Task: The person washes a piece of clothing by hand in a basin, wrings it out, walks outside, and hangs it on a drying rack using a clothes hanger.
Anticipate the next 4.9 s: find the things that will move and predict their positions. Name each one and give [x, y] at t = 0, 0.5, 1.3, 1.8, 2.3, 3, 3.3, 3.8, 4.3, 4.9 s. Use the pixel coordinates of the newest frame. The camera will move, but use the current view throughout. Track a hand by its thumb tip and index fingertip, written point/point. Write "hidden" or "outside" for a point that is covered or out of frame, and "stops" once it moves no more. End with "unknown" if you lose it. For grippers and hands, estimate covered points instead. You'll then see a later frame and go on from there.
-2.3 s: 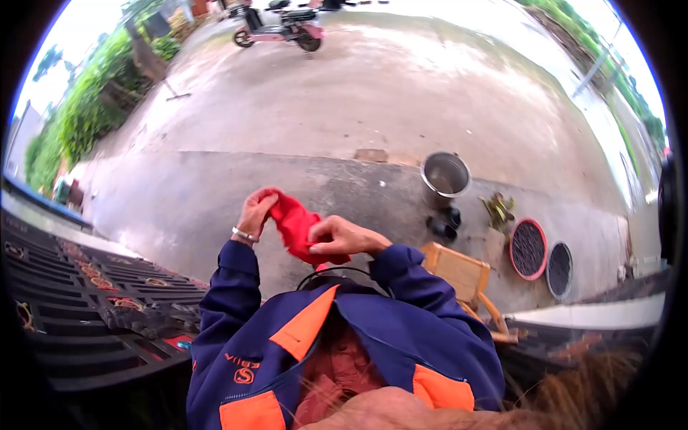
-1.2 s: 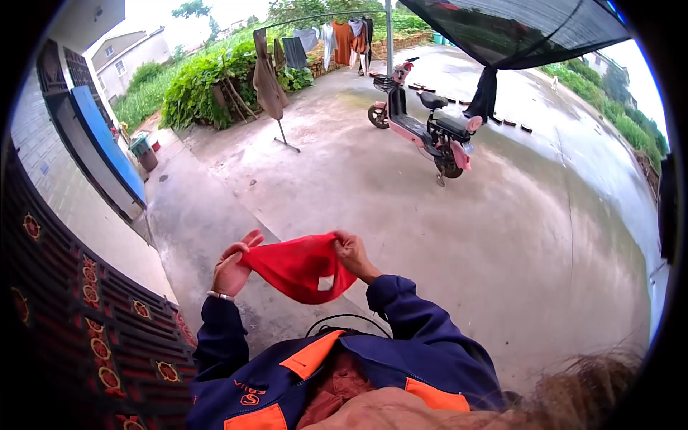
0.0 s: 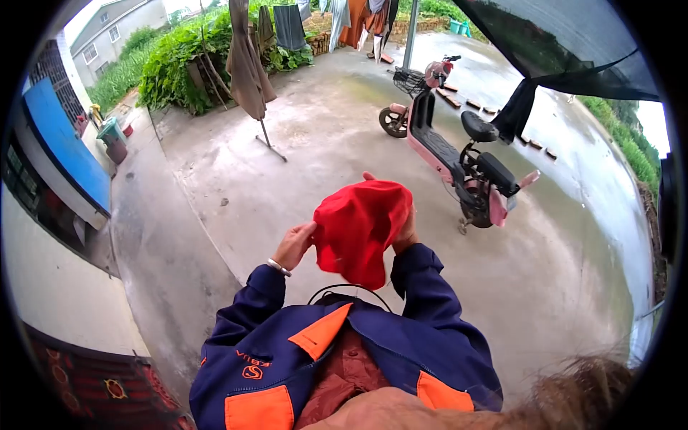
red underwear: [360, 229] [324, 135] [329, 71] [325, 53] [297, 54] [300, 55] [305, 56] [312, 52] stops
purple wire clothes hanger: hidden hidden hidden outside outside outside [322, 11] [324, 55] [319, 56] [314, 54]
left hand: [309, 223]/[320, 225] [310, 105]/[314, 107] [316, 68]/[318, 79] [310, 54]/[312, 55] [304, 49]/[305, 51] [302, 49]/[301, 51] [306, 50]/[305, 52] [313, 48]/[313, 49] [313, 47]/[312, 48] [314, 42]/[315, 42]
right hand: [407, 189]/[373, 177] [357, 145]/[348, 140] [331, 58]/[328, 57] [336, 43]/[333, 43] outside outside [326, 10]/[325, 10] [330, 54]/[329, 54] [326, 58]/[324, 59] [314, 61]/[316, 63]

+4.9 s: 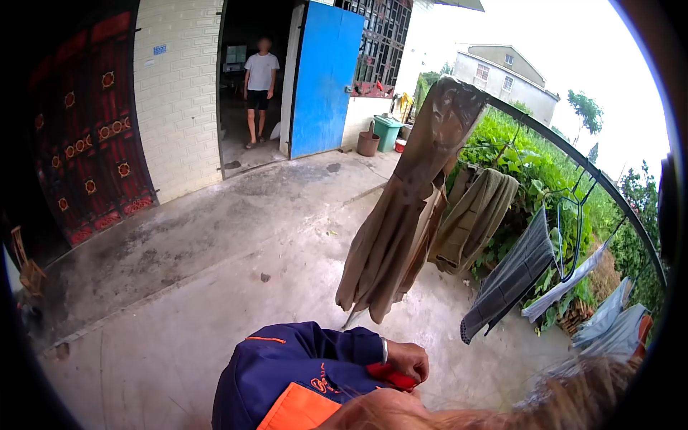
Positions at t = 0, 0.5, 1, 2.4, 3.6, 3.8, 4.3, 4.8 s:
red underwear: [391, 375] [389, 375] [381, 373] [403, 397] [425, 398] [433, 391] [436, 395] [457, 421]
purple wire clothes hanger: [422, 378] [408, 371] [400, 381] [411, 411] [451, 421] [466, 419] [443, 428] outside
left hand: [415, 380]/[418, 380] [414, 373]/[416, 372] [414, 368]/[416, 367] [415, 385]/[418, 383] [420, 370]/[416, 363] [415, 357]/[409, 352] [446, 364]/[461, 349] [467, 393]/[487, 392]
right hand: [402, 381]/[400, 386] [407, 378]/[405, 381] [395, 386]/[395, 383] [404, 415]/[405, 415] [458, 423]/[453, 426] [463, 420]/[461, 420] [444, 427]/[445, 426] outside

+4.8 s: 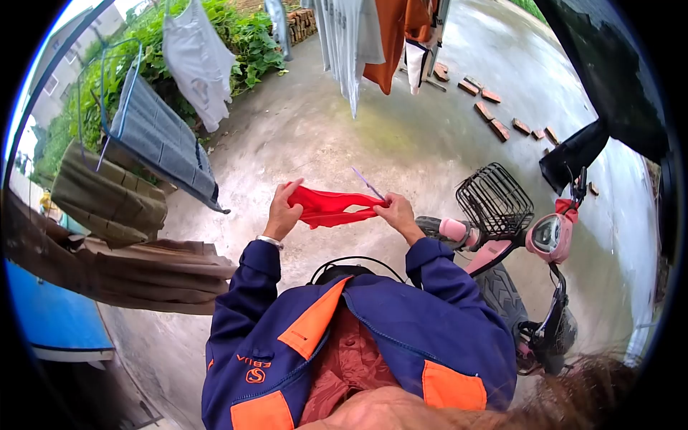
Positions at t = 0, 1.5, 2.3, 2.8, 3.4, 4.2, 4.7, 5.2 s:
red underwear: [334, 207] [413, 116] [474, 64] [486, 58] [498, 58] [488, 24] [476, 6] outside
purple wire clothes hanger: [377, 193] [473, 108] [484, 58] [494, 48] [503, 46] [491, 11] outside outside
left hand: [296, 204]/[299, 178] [419, 81]/[418, 79] [473, 40]/[475, 37] [467, 39]/[469, 38] [475, 35]/[477, 36] [473, 8]/[472, 8] [458, 3]/outside [456, 10]/[454, 9]
right hand: [376, 206]/[385, 206] [496, 125]/[484, 136] [505, 72]/[500, 80] [508, 45]/[511, 52] [513, 45]/[514, 47] [504, 17]/[503, 16] outside/[493, 1] outside

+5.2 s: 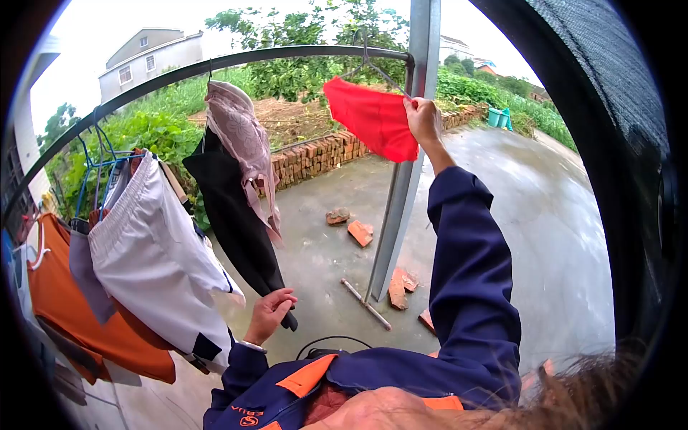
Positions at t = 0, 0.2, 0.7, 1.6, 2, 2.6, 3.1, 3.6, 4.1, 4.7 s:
red underwear: [375, 118] [361, 124] [356, 145] hidden hidden hidden hidden hidden hidden hidden
left hand: [289, 302]/[292, 291] [283, 311]/[286, 302] [276, 342]/[278, 334] outside outside unknown
right hand: [403, 99]/[409, 108] [392, 98]/[397, 105] [401, 178]/[408, 164] [215, 410]/[219, 408] outside [137, 414]/[139, 414] outside unknown

